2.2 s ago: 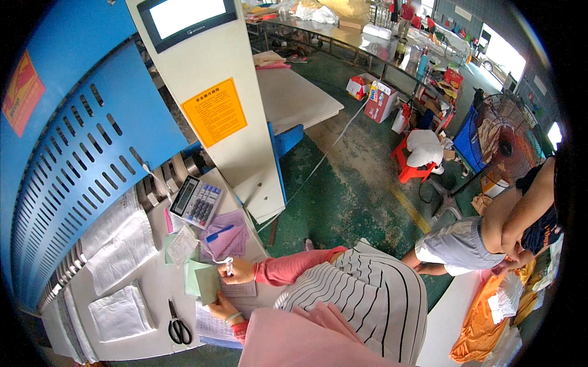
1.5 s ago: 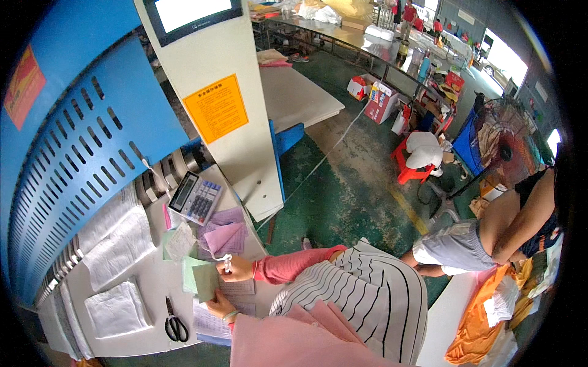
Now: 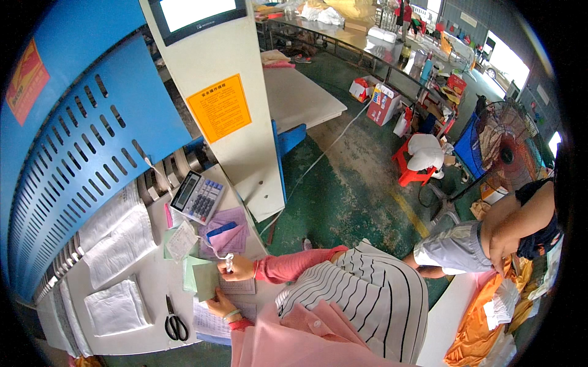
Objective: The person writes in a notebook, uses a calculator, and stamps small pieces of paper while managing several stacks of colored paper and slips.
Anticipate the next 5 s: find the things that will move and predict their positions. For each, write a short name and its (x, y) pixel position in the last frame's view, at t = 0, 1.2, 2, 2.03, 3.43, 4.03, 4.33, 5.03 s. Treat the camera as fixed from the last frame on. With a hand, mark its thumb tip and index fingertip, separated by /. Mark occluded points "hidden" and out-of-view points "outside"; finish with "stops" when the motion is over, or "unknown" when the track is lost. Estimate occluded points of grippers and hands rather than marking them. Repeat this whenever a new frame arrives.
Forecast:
white pen on a string: (229, 263) (229, 263) (229, 263) (229, 264) (231, 262) (230, 263) (228, 260) (237, 250)

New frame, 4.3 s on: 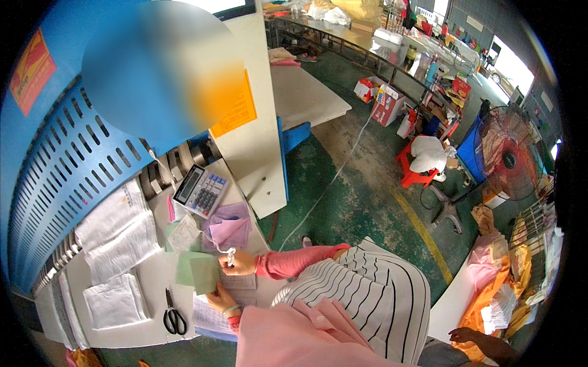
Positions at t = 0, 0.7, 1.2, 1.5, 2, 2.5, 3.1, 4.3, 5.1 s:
white pen on a string: (231, 258) (240, 247) (234, 245) (234, 239) (229, 247) (232, 250) (235, 248) (229, 245) (229, 248)
receipt pad with green pages: (204, 274) (208, 270) (213, 269) (216, 267) (217, 266) (217, 266) (218, 266) (210, 271) (212, 269)
left hand: (218, 283)/(210, 284) (224, 282)/(218, 282) (226, 280)/(219, 281) (230, 279)/(219, 280) (235, 280)/(220, 279) (233, 280)/(216, 279) (233, 279)/(217, 279) (222, 278)/(218, 281) (225, 278)/(219, 280)
right hand: (226, 273)/(229, 269) (230, 267)/(233, 263) (229, 263)/(231, 259) (229, 258)/(236, 255) (227, 268)/(231, 265) (229, 267)/(234, 262) (232, 266)/(237, 261) (225, 262)/(230, 257) (226, 263)/(230, 259)

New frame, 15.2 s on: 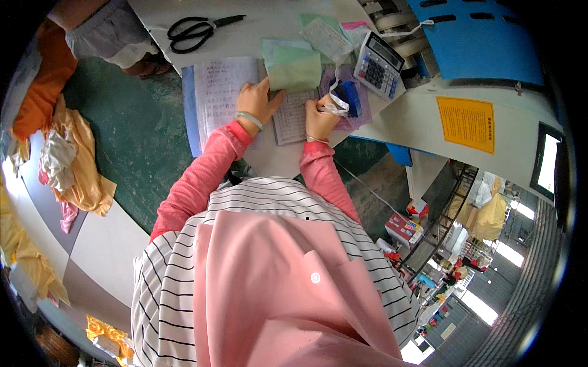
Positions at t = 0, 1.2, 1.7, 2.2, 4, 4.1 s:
white pen on a string: (334, 110) (326, 117) (332, 118) (332, 118) (336, 150) (342, 150)
left hand: (282, 93)/(275, 84) (274, 105)/(279, 90) (276, 105)/(280, 90) (276, 104)/(279, 91) (270, 127)/(272, 112) (272, 118)/(269, 107)
right hand: (312, 102)/(318, 109) (305, 110)/(311, 116) (308, 110)/(314, 116) (308, 105)/(314, 113) (323, 125)/(321, 119) (329, 123)/(324, 117)

